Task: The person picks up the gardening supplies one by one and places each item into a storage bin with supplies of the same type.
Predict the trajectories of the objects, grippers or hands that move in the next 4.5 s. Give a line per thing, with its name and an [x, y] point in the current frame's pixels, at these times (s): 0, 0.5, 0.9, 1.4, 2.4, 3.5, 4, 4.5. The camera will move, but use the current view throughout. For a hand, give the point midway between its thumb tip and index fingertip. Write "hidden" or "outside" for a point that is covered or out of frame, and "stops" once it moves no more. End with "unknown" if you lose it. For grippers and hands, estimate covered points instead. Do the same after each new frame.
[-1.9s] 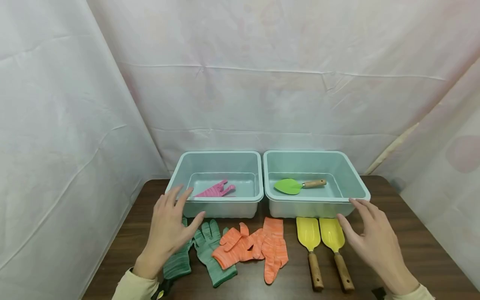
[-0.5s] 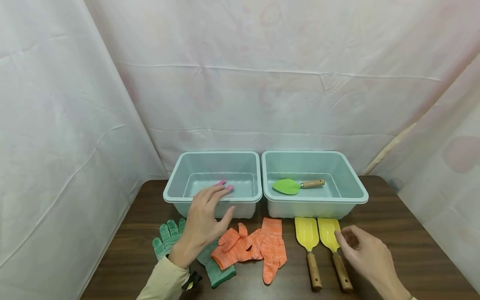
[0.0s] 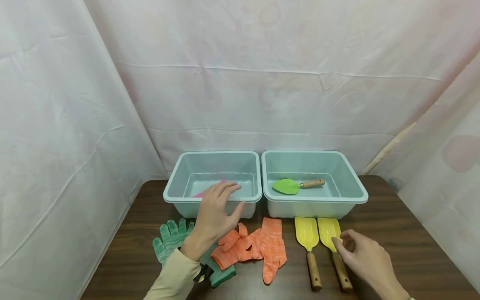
yellow trowel with wooden handle: [331, 245] [331, 245] [331, 245] [332, 244] [336, 244] [346, 243] [347, 242] [350, 241]
left hand: [242, 196] [257, 199] [268, 203] [277, 203] [283, 202] stops
right hand: [336, 242] [335, 251] [334, 254] [332, 262] [343, 258] [355, 253] [357, 252] [360, 253]

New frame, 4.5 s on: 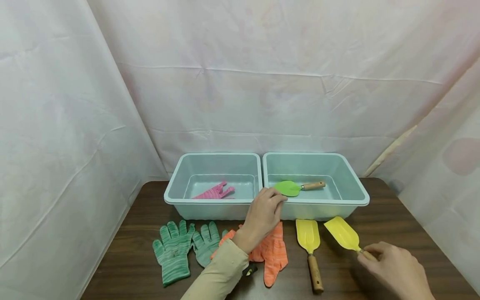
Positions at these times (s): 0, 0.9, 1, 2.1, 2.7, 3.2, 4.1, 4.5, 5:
yellow trowel with wooden handle: [352, 243] [356, 245] [356, 243] [361, 227] [358, 217] [353, 207] [339, 192] [336, 188] [326, 181]
right hand: [362, 256] [367, 258] [368, 256] [377, 242] [373, 231] [368, 220] [355, 200] [350, 194] [340, 188]

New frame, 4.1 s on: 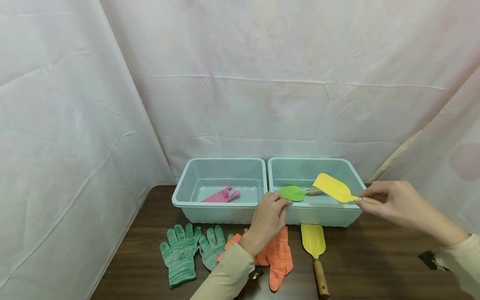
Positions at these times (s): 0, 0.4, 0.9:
yellow trowel with wooden handle: [344, 196] [341, 191] [331, 185]
right hand: [360, 203] [355, 198] [345, 192]

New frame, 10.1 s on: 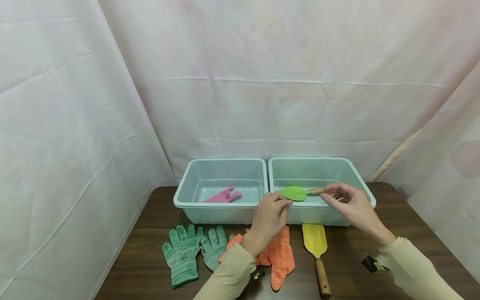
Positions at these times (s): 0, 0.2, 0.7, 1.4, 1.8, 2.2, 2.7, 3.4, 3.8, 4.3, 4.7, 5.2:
right hand: [323, 196] [325, 200] [321, 208] [316, 225] [315, 229] [313, 234] [314, 236] [314, 245] [315, 252] [316, 259] [318, 264] [325, 263]

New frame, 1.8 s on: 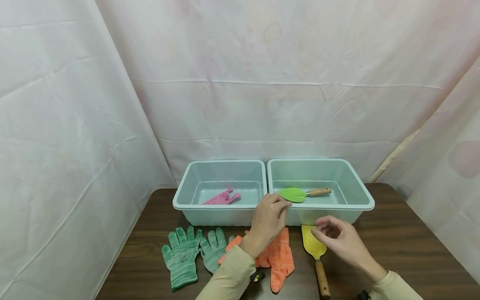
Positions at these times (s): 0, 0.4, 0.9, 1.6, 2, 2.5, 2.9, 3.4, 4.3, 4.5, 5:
right hand: [314, 230] [312, 235] [313, 237] [313, 246] [314, 253] [316, 260] [318, 265] [325, 264] [325, 260] stops

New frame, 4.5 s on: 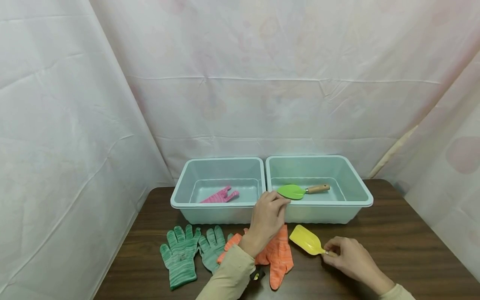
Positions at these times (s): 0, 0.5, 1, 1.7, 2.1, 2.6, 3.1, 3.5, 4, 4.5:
yellow trowel with wooden handle: [315, 247] [314, 247] [317, 244] [319, 241] [319, 240] [320, 237] [318, 233] [319, 233] [320, 232] [321, 230]
right hand: [324, 257] [323, 257] [327, 253] [330, 250] [331, 248] [332, 245] [331, 242] [331, 242] [332, 241] [333, 238]

